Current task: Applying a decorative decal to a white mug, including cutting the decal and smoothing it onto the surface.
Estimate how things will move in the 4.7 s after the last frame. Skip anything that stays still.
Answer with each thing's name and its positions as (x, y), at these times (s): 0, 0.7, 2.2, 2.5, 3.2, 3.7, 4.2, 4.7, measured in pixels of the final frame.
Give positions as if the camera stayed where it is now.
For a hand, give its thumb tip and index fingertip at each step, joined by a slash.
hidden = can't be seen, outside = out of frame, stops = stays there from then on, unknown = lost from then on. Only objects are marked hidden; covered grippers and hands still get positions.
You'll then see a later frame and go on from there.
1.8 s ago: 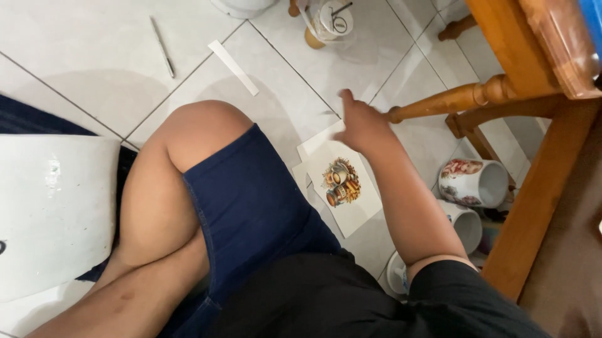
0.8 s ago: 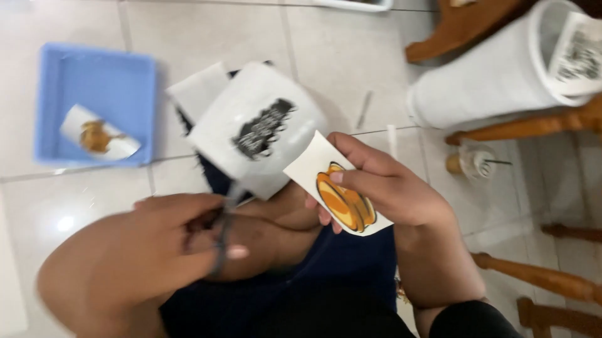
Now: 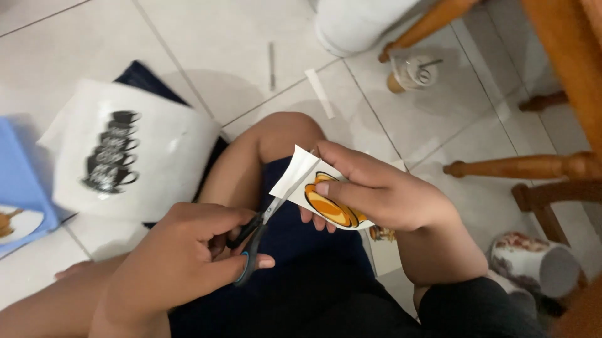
golden round block decal: (327, 194) (449, 202) outside outside outside (25, 149) (32, 159) (36, 151)
black and blue scissors: (263, 218) (364, 202) outside outside outside (313, 21) (287, 40) (286, 49)
left hand: (263, 268)/(254, 248) (357, 236)/(350, 220) outside outside outside (19, 151)/(15, 156) (46, 163)/(36, 172) (51, 156)/(30, 157)
right hand: (323, 188)/(303, 184) (434, 199)/(421, 194) outside outside/(10, 34) outside (303, 22)/(304, 30) (278, 44)/(275, 54) (278, 52)/(275, 63)

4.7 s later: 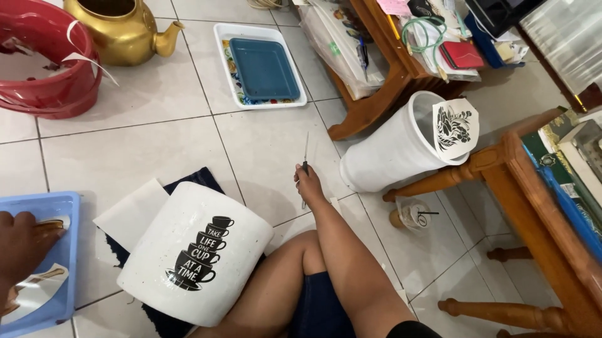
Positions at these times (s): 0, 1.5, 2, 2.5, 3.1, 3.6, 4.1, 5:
golden round block decal: (49, 227) hidden (40, 226) (23, 206) (39, 205) stops
black and blue scissors: (306, 163) (305, 161) (305, 160) (308, 142) (313, 140) (312, 138) (316, 152) (308, 163)
golden gavel decal: (33, 291) (33, 291) (33, 291) (33, 291) (24, 266) (27, 257) (10, 277) outside
right hand: (300, 165)/(295, 173) (300, 161)/(295, 171) (300, 160)/(295, 170) (303, 143)/(298, 152) (308, 137)/(305, 146) (308, 136)/(303, 145) (315, 151)/(309, 161) (303, 163)/(298, 173)

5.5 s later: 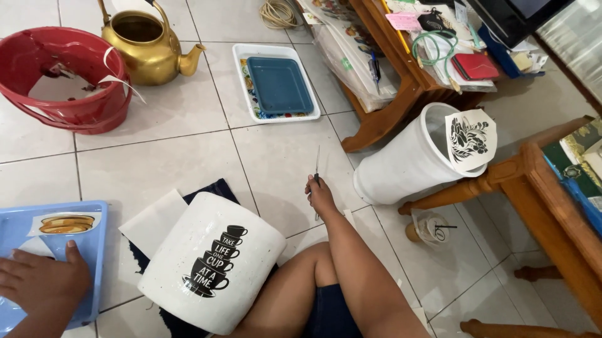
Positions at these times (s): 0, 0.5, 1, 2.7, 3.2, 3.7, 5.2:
golden round block decal: (65, 223) (65, 223) (65, 223) (65, 223) (65, 223) (65, 223) (37, 233)
black and blue scissors: (316, 176) (312, 175) (309, 178) (318, 189) (313, 187) (291, 182) (291, 182)
slim metal craft knife: (316, 215) (316, 215) (316, 215) hidden hidden (322, 195) (323, 165)
golden gavel decal: (33, 258) (33, 257) (36, 260) hidden hidden hidden outside
left hand: (64, 247)/(7, 253) (62, 249)/(7, 256) (64, 248)/(23, 251) (79, 246)/(61, 253) (72, 249)/(50, 257) (71, 249)/(40, 254) (97, 225)/(84, 208)
right hand: (312, 176)/(306, 186) (309, 177)/(305, 188) (305, 181)/(304, 190) (302, 205)/(322, 195) (298, 211)/(321, 190) (313, 210)/(321, 206) (329, 161)/(338, 158)

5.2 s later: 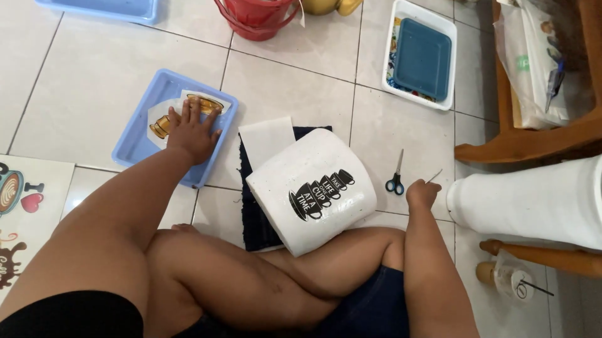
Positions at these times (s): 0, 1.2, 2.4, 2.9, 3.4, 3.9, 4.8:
golden round block decal: (206, 103) (234, 113) stops
slim metal craft knife: (431, 180) (428, 164) (380, 148) (358, 151) (355, 153) stops
golden gavel decal: (167, 124) (258, 138) stops
left hand: (221, 127)/(218, 109) (195, 128)/(191, 131) (320, 168)/(322, 133) (313, 180)/(320, 133) (313, 182)/(318, 137) (316, 184)/(318, 139) (317, 167)/(314, 136)
right hand: (424, 183)/(433, 186) (419, 174)/(424, 170) (371, 160)/(370, 159) (324, 191)/(346, 166) (325, 189)/(341, 166) (325, 182)/(343, 167) (329, 180)/(340, 165)

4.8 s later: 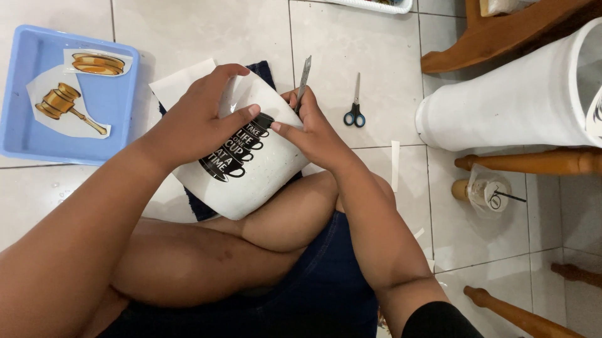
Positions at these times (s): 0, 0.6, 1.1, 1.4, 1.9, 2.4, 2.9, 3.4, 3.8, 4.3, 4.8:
slim metal craft knife: (302, 85) (302, 83) (303, 82) (302, 84) (301, 84) (304, 81) (309, 95) (348, 94) (382, 75) (233, 91) (231, 100)
large white mug with stacked-cups print: (241, 146) (241, 146) (240, 144) (236, 141) (235, 144) (238, 143) (249, 156) (244, 160) stops
left hand: (253, 116)/(245, 72) (264, 143)/(264, 84) (259, 122)/(249, 67) (245, 114)/(234, 59) (247, 127)/(241, 65) (249, 131)/(251, 68) (260, 134)/(263, 80) (206, 81)/(179, 100) (195, 83)/(191, 50) (225, 115)/(237, 94) (215, 105)/(232, 106)
right hand: (279, 128)/(290, 106) (279, 132)/(291, 106) (277, 132)/(292, 105) (271, 120)/(293, 106) (267, 123)/(291, 104) (275, 113)/(292, 104) (292, 111)/(296, 115) (347, 99)/(335, 105) (372, 92)/(358, 79) (241, 128)/(224, 119) (245, 149)/(230, 137)

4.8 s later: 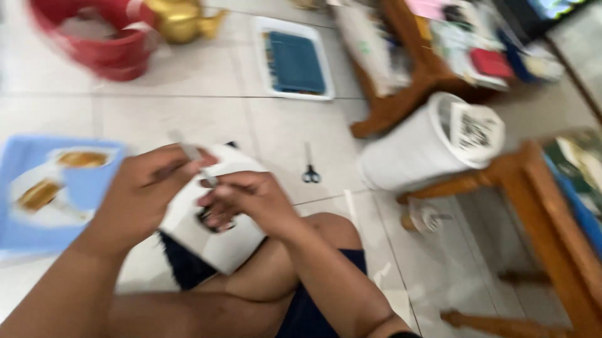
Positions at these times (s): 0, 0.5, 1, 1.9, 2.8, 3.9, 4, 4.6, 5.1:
slim metal craft knife: (198, 163) (194, 165) (201, 174) (177, 191) (166, 156) (193, 170) stops
large white mug with stacked-cups print: (218, 211) (218, 211) (218, 211) (218, 211) (209, 206) (218, 201) stops
left hand: (188, 169)/(199, 167) (198, 179)/(219, 185) (209, 192)/(231, 194) (200, 214)/(209, 225) (161, 164)/(156, 162) (184, 180)/(198, 170) (183, 175)/(197, 169) (183, 166)/(194, 168) (185, 169)/(196, 169)
right hand: (216, 196)/(202, 192) (217, 201)/(218, 197) (222, 202)/(224, 197) (208, 212)/(214, 215) (242, 151)/(229, 146) (254, 174)/(225, 145) stops

